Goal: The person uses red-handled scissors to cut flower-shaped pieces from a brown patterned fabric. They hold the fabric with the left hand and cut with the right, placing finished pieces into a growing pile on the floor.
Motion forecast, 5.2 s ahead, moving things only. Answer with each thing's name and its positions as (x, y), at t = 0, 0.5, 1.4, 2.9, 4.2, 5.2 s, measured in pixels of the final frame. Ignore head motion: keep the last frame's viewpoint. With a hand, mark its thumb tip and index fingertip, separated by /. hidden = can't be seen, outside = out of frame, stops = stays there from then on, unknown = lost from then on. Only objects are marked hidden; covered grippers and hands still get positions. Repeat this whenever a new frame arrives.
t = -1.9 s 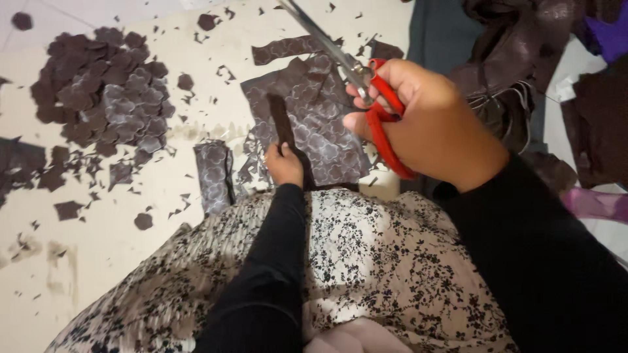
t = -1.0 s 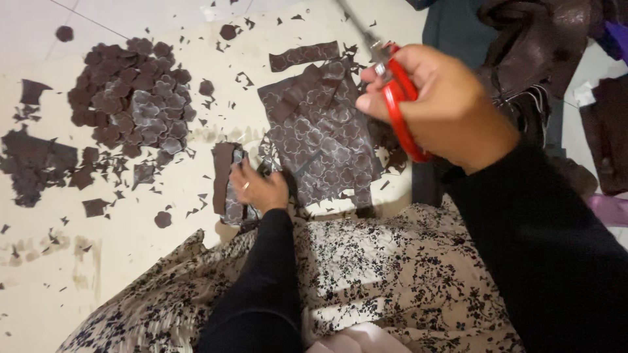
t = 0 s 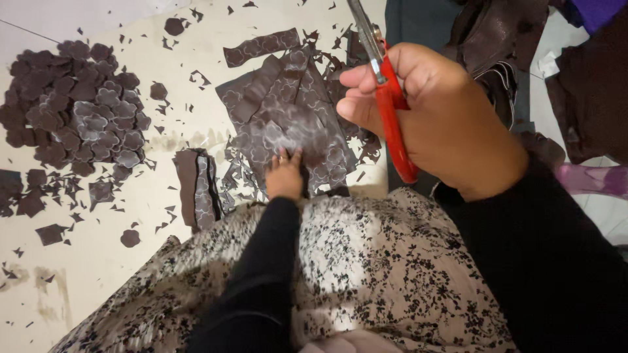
red-handled scissors: (383, 76) (387, 76) (359, 83) (345, 85) (358, 23) (310, 72)
bunch of flower-traced fabric strips: (299, 132) (317, 142) (315, 143) (304, 147) (285, 121) (288, 151)
left hand: (293, 165)/(299, 141) (345, 181)/(342, 157) (350, 166)/(344, 136) (312, 160)/(306, 149) (277, 98)/(274, 99) (246, 65)/(285, 46)
right hand: (345, 109)/(345, 86) (353, 110)/(356, 87) (335, 118)/(342, 93) (324, 127)/(340, 109) (329, 52)/(346, 42) (309, 100)/(306, 76)

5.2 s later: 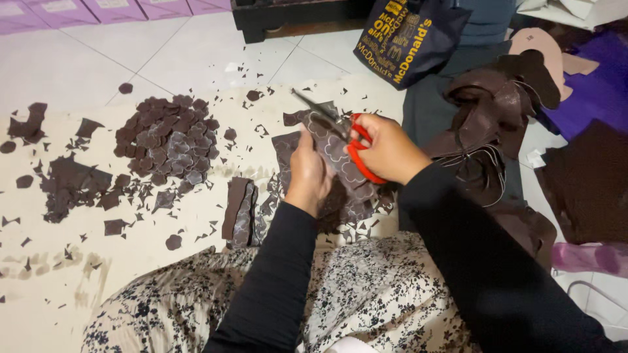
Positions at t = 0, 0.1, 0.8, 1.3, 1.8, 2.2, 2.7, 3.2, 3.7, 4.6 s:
red-handled scissors: (348, 132) (343, 134) (383, 113) (369, 125) (368, 133) (375, 132) (371, 135) (379, 136) (400, 147) (396, 151)
bunch of flower-traced fabric strips: (339, 157) (341, 164) (248, 187) (240, 195) (241, 209) stops
dark gray pen: (299, 209) (299, 209) (299, 209) (299, 209) (299, 209) (299, 209) (290, 185) hidden hidden hidden
bunch of brown fabric offcuts: hidden hidden (302, 145) (302, 145) (302, 145) (302, 145) (302, 145) (302, 145) (302, 145) (332, 140)
left hand: (309, 122)/(336, 114) (303, 126)/(325, 119) (252, 187)/(243, 185) (234, 201)/(204, 192) (351, 285)/(371, 267) (340, 263)/(347, 237) (306, 194)/(272, 179) (301, 195)/(274, 172) (296, 171)/(284, 154) (325, 156)/(318, 153)
right hand: (344, 150)/(345, 135) (344, 147)/(346, 128) (359, 137)/(367, 127) (350, 148)/(358, 139) (348, 155)/(357, 142) (354, 152)/(363, 140) (354, 156)/(364, 144) (359, 156)/(367, 145) (377, 161)/(387, 156) (375, 168)/(381, 158)

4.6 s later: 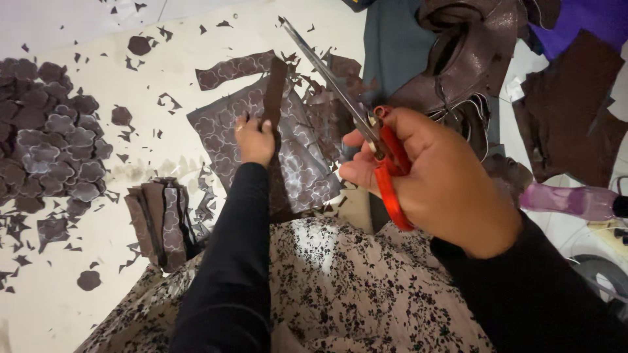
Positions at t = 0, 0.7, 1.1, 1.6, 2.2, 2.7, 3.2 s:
red-handled scissors: (375, 137) (374, 144) (346, 108) (355, 71) (373, 91) (336, 79) (354, 58)
bunch of brown fabric offcuts: (274, 93) (258, 117) (202, 146) (151, 216) stops
wide brown patterned fabric piece: hidden hidden (250, 178) (250, 178) (248, 163) (277, 184) (386, 311)
left hand: (270, 113)/(260, 108) (272, 131)/(264, 142) (195, 152)/(194, 154) (168, 224)/(117, 253) (247, 167)/(222, 140) (269, 130)/(239, 125) (285, 86)/(266, 77)
right hand: (345, 173)/(350, 146) (343, 180)/(350, 153) (324, 150)/(339, 128) (325, 111)/(344, 85) (353, 131)/(365, 105) (318, 122)/(336, 100) (325, 113)/(330, 53)

